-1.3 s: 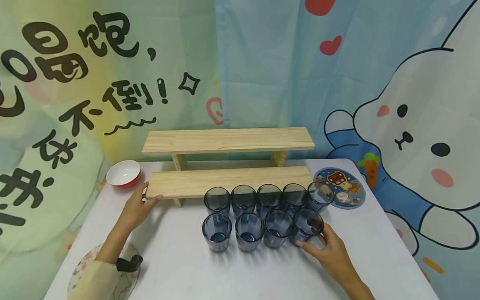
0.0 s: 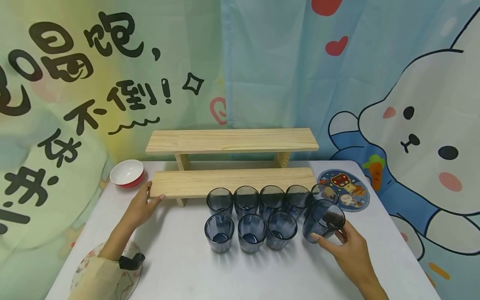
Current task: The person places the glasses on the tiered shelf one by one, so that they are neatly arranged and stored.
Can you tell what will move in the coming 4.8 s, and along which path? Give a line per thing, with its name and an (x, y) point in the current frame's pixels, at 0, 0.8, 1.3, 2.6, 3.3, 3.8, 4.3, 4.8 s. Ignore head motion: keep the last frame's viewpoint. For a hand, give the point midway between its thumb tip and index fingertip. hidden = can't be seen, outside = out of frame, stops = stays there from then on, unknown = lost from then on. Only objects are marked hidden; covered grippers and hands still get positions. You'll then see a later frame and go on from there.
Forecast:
blue drinking glass: (323, 222) (338, 163) (321, 136) (307, 121) stops
right hand: (322, 221) (337, 167) (323, 139) (309, 122) (313, 120) (338, 141) (321, 200) (296, 224)

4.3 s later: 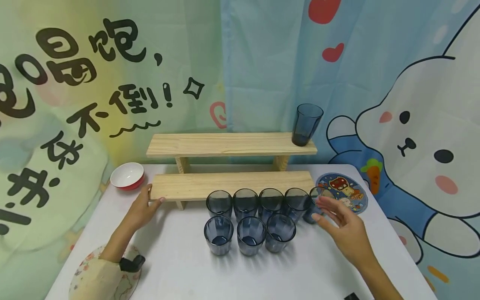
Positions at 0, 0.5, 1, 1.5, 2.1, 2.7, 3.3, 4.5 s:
blue drinking glass: (279, 233) (279, 233) (279, 233) (280, 233) (285, 232) (293, 216) (297, 157) (277, 125)
right hand: (319, 203) (294, 227) (282, 230) (282, 230) (285, 230) (293, 214) (298, 159) (279, 125)

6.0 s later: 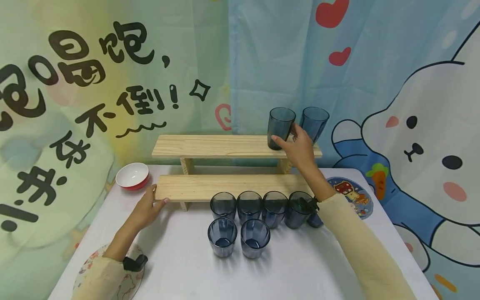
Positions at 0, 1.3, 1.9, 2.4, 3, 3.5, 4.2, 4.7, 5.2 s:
blue drinking glass: (255, 238) (255, 238) (254, 238) (254, 239) (255, 239) (257, 235) (266, 170) (253, 139) (249, 131)
right hand: (287, 130) (271, 236) (261, 235) (259, 237) (258, 236) (261, 232) (268, 169) (256, 139) (253, 130)

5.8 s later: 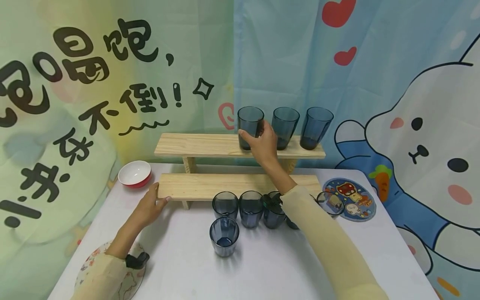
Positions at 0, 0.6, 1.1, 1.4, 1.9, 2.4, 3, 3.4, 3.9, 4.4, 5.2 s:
blue drinking glass: (224, 237) (224, 237) (224, 237) (224, 237) (224, 237) (224, 237) (224, 236) (224, 235) (224, 235) (223, 235) (224, 187)
right hand: (254, 126) (255, 125) (258, 129) (265, 137) (262, 182) (243, 232) (232, 236) (231, 237) (230, 236) (230, 236) (230, 188)

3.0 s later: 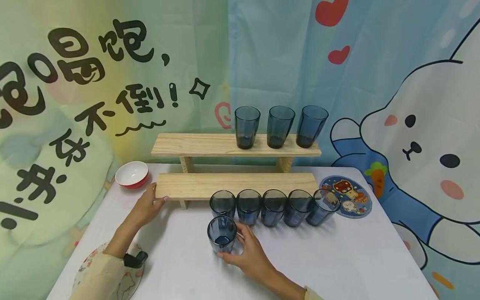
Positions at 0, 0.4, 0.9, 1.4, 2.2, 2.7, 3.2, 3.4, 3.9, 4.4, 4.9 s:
blue drinking glass: (222, 234) (222, 234) (221, 234) (221, 234) (222, 186) (217, 137) (215, 128) stops
right hand: (230, 235) (229, 235) (228, 234) (228, 234) (227, 187) (223, 138) (221, 127) (220, 126) (222, 124) (222, 128) (237, 147)

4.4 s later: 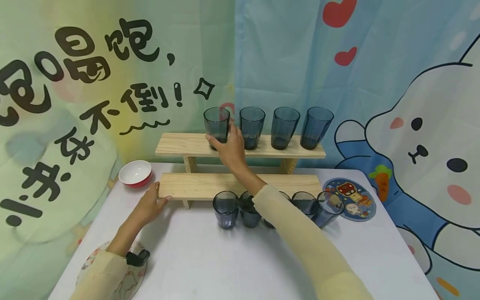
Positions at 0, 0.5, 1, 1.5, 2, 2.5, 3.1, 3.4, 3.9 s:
blue drinking glass: (328, 209) (328, 209) (328, 209) (328, 209) (329, 211) (330, 211) (332, 208) (337, 200) (330, 179)
right hand: (226, 128) (241, 148) (303, 166) (338, 194) (331, 206) (329, 206) (332, 204) (338, 196) (330, 178)

